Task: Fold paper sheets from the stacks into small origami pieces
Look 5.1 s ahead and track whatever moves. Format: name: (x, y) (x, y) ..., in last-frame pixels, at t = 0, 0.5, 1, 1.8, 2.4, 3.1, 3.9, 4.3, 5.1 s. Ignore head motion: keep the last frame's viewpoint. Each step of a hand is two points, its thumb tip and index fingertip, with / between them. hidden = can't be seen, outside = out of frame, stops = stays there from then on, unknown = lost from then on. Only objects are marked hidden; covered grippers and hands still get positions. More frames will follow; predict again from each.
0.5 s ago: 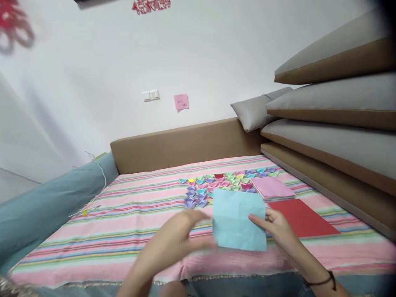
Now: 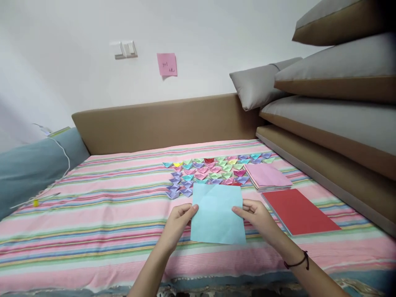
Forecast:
light blue paper sheet: (217, 214) (224, 243) (222, 226) (221, 225) (222, 226) (218, 232) (217, 232) (219, 235) (221, 224)
left hand: (199, 206)/(198, 220) (203, 248)/(214, 243) (204, 230)/(202, 240) (219, 251)/(220, 241) (210, 242)/(207, 246) (223, 251)/(226, 248) (218, 247)/(222, 247) (220, 254)/(229, 242) (207, 230)/(202, 209)
right hand: (232, 208)/(231, 212) (246, 238)/(236, 242) (238, 228)/(246, 240) (237, 241)/(231, 242) (245, 237)/(247, 239) (238, 252)/(230, 242) (239, 246)/(238, 247) (240, 253)/(231, 240) (241, 228)/(233, 218)

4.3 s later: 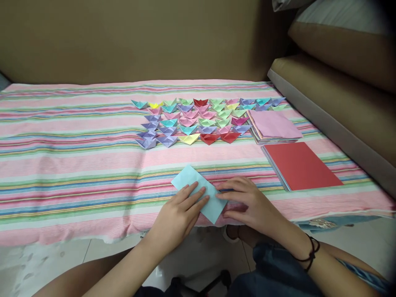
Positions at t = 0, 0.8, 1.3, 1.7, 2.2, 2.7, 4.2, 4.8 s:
light blue paper sheet: (200, 191) (205, 182) (205, 189) (204, 177) stops
left hand: (200, 211)/(213, 199) (185, 189)/(179, 163) (179, 197)/(193, 194) (188, 180)/(183, 172) (218, 215)/(217, 184) (216, 216)/(218, 185) (219, 236)/(223, 186) (211, 242)/(226, 190)
right hand: (223, 209)/(215, 197) (233, 187)/(226, 176) (226, 199)/(220, 196) (219, 177)/(230, 188) (219, 171)/(231, 185) (220, 173)/(230, 184) (231, 199)/(222, 192) (223, 184)/(211, 180)

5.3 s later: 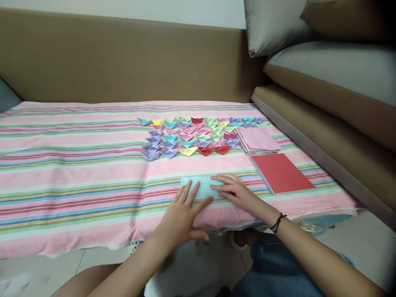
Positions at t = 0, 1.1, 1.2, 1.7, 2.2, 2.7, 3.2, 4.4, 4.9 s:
left hand: (211, 243)/(213, 197) (206, 199)/(207, 195) (207, 199)/(208, 196) (199, 206)/(202, 206) (206, 209)/(210, 206) (202, 196)/(200, 190) (202, 194)/(199, 192) (201, 193)/(208, 186) (202, 193)/(208, 186)
right hand: (219, 193)/(209, 187) (220, 196)/(218, 197) (220, 196)/(218, 196) (222, 203)/(214, 196) (221, 206)/(217, 205) (217, 193)/(221, 200) (215, 190)/(220, 196) (214, 204)/(206, 199) (227, 201)/(220, 200)

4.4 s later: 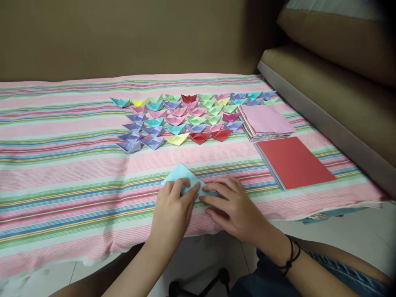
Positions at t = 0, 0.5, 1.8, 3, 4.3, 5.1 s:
light blue paper sheet: (186, 181) (189, 184) (185, 181) (186, 185) (185, 187) (184, 201)
left hand: (192, 194)/(201, 184) (194, 194)/(201, 184) (203, 196)/(201, 185) (196, 226)/(200, 202) (188, 216)/(185, 209) (193, 219)/(197, 217)
right hand: (208, 208)/(199, 201) (225, 203)/(216, 202) (210, 192)/(198, 188) (202, 196)/(199, 185) (208, 200)/(199, 196) (203, 212)/(198, 221)

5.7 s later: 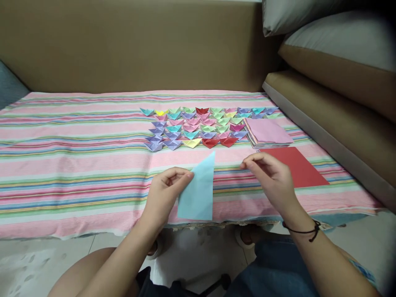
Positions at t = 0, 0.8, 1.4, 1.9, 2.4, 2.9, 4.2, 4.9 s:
light blue paper sheet: (199, 191) (211, 200) (212, 200) (212, 196) (210, 193) stops
left hand: (196, 175)/(192, 179) (199, 199)/(203, 191) (201, 205)/(208, 196) (209, 211)/(209, 212) (208, 207)/(208, 211) (206, 204)/(216, 194) stops
right hand: (245, 164)/(242, 167) (222, 191)/(216, 188) (230, 206)/(219, 204) (229, 198)/(224, 199) (227, 196)/(227, 198) (220, 188)/(228, 192) (219, 189)/(227, 197) (217, 190)/(226, 190)

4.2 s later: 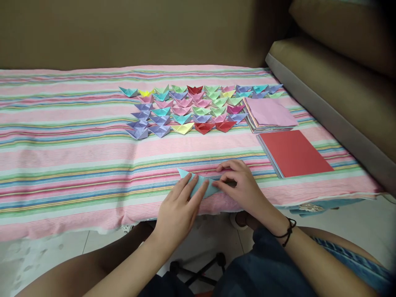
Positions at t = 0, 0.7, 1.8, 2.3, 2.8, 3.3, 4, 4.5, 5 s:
left hand: (197, 198)/(206, 182) (197, 199)/(208, 185) (199, 198)/(206, 184) (199, 199)/(206, 185) (198, 199)/(208, 185) (214, 211)/(219, 190) (196, 216)/(204, 206) (192, 208)/(192, 208) (196, 191)/(198, 194)
right hand: (212, 181)/(222, 189) (211, 182)/(221, 182) (219, 185)/(218, 175) (231, 177)/(218, 177) (217, 180)/(203, 181) (216, 181)/(204, 182) (216, 182)/(204, 182) (213, 190)/(205, 184) (213, 187)/(205, 191)

